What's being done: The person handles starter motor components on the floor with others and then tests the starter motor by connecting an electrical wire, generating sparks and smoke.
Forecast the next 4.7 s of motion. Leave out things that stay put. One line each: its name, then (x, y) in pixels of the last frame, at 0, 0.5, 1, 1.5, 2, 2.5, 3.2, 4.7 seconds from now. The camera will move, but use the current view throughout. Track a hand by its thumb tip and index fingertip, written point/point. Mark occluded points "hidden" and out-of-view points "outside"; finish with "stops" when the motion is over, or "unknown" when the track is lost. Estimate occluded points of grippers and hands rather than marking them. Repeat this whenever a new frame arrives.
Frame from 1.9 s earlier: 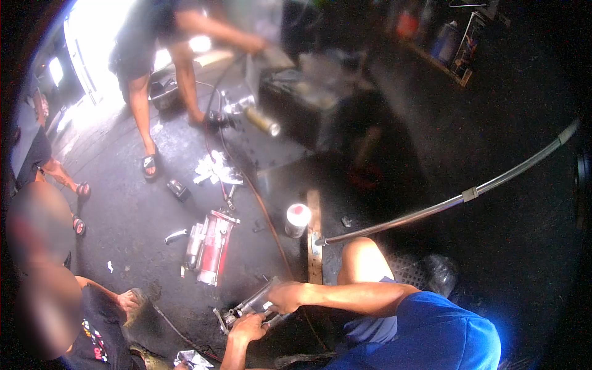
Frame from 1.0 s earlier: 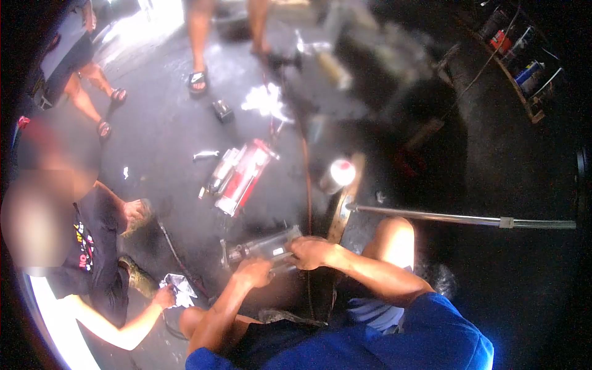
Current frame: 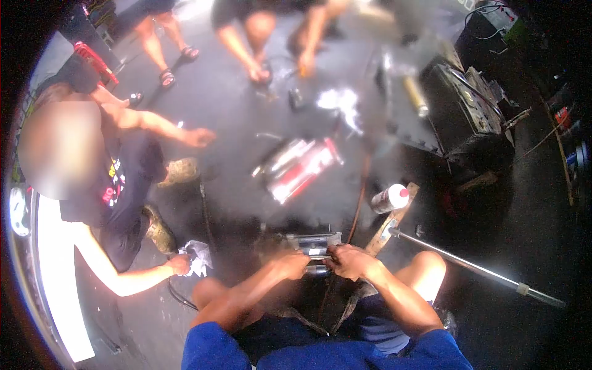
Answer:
left hand: (304, 270)/(304, 264) (302, 270)/(301, 265) (309, 267)/(312, 262) (303, 269)/(302, 264) (305, 272)/(305, 265) (307, 267)/(307, 259) (315, 265)/(314, 254) (528, 270)/(499, 276)
right hand: (326, 260)/(331, 255) (325, 260)/(333, 255) (327, 261)/(330, 253) (334, 262)/(332, 252) (326, 265)/(331, 259) (325, 266)/(329, 260) (477, 289)/(488, 276) (487, 86)/(480, 81)

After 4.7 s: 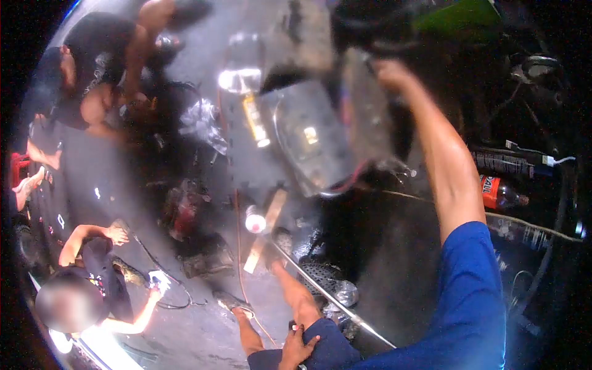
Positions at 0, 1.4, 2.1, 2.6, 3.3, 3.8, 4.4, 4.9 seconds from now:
left hand: (321, 338)/(302, 327) (318, 329)/(302, 319) (315, 324)/(301, 318) (315, 327)/(300, 320) (293, 335)/(286, 328) (249, 359)/(231, 353) (250, 360)/(231, 355) (246, 356)/(231, 349)
right hand: (376, 76)/(369, 64) (361, 70)/(368, 60) (363, 71)/(364, 60) (364, 63)/(365, 52) (296, 121)/(306, 114) (271, 342)/(296, 337) (282, 344)/(293, 330) (280, 342)/(292, 331)

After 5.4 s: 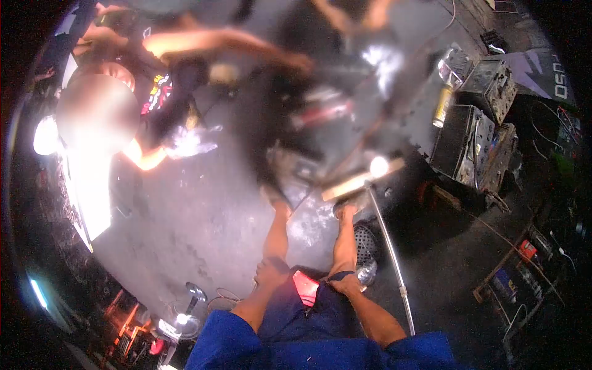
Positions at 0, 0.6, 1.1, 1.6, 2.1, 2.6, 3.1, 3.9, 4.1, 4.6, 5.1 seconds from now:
black jumper cable with metal clamp: hidden hidden hidden hidden (292, 168) (301, 165) (315, 211) (341, 205) (341, 197) (328, 199) (328, 196)
left hand: (289, 272)/(262, 261) (292, 270)/(264, 260) (292, 270)/(263, 260) (284, 262)/(263, 254) (275, 260)/(252, 247) (267, 263)/(246, 251) (279, 275)/(255, 264) (289, 277)/(265, 264) (287, 274)/(264, 262) stops
right hand: (329, 281)/(346, 275) (341, 277)/(358, 270) (338, 275)/(353, 268) (342, 271)/(352, 270) (312, 170)/(309, 170) (351, 163)/(346, 168) (406, 217)/(395, 210) (433, 227)/(426, 219) (437, 220)/(431, 212) (419, 212)/(410, 210) (412, 206)/(404, 205)

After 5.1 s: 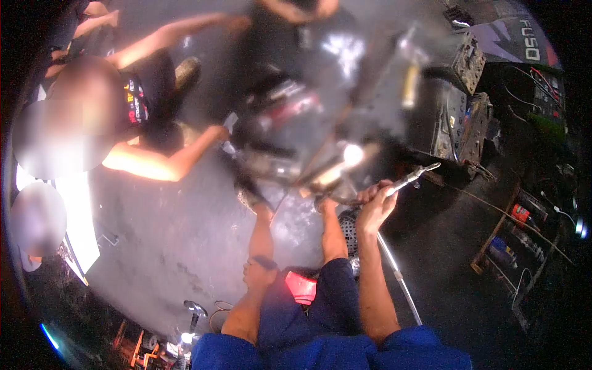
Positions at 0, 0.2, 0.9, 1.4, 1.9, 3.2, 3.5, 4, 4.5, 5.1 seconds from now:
black jumper cable with metal clamp: (305, 189) (316, 191) (324, 185) (299, 181) (296, 181) (300, 200) stops
right hand: (390, 184)/(382, 184) (386, 188)/(383, 183) (389, 164)/(383, 155) (394, 173)/(376, 168) (375, 173)/(357, 180) (372, 183)/(353, 191) (370, 182)/(352, 191) (369, 180)/(351, 188) stops

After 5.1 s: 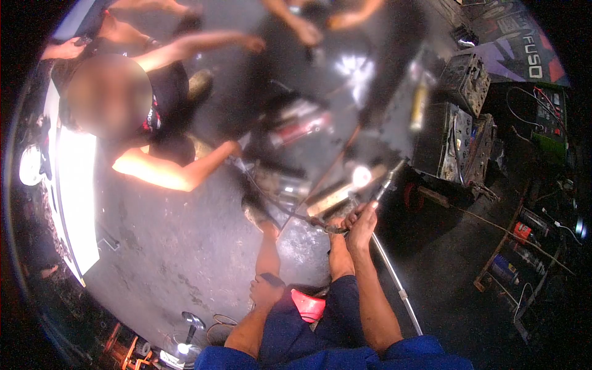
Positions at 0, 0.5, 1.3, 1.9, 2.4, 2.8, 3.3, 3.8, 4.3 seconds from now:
right hand: (377, 203)/(359, 212) (375, 204)/(357, 213) (375, 202)/(358, 212) (372, 201)/(354, 211) (365, 203)/(349, 212) (370, 204)/(354, 214) (373, 204)/(355, 215) (386, 206)/(368, 214) (374, 205)/(359, 210)

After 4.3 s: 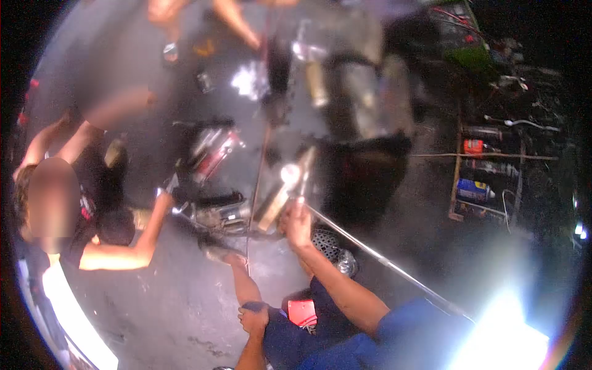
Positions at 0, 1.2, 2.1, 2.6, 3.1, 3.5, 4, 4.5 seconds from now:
black jumper cable with metal clamp: (254, 235) (247, 269) (261, 264) (271, 263) (271, 260) (272, 257) (278, 258) (291, 251)
left hand: (266, 308)/(240, 308) (232, 308)/(207, 301) (254, 312)/(231, 310) (258, 313)/(234, 310) stops
right hand: (300, 201)/(289, 212) (314, 240)/(298, 249) (323, 238)/(308, 249) (331, 235)/(316, 246) (339, 232)/(323, 243) (342, 230)/(326, 240) (342, 228)/(327, 239) (347, 222)/(333, 230)

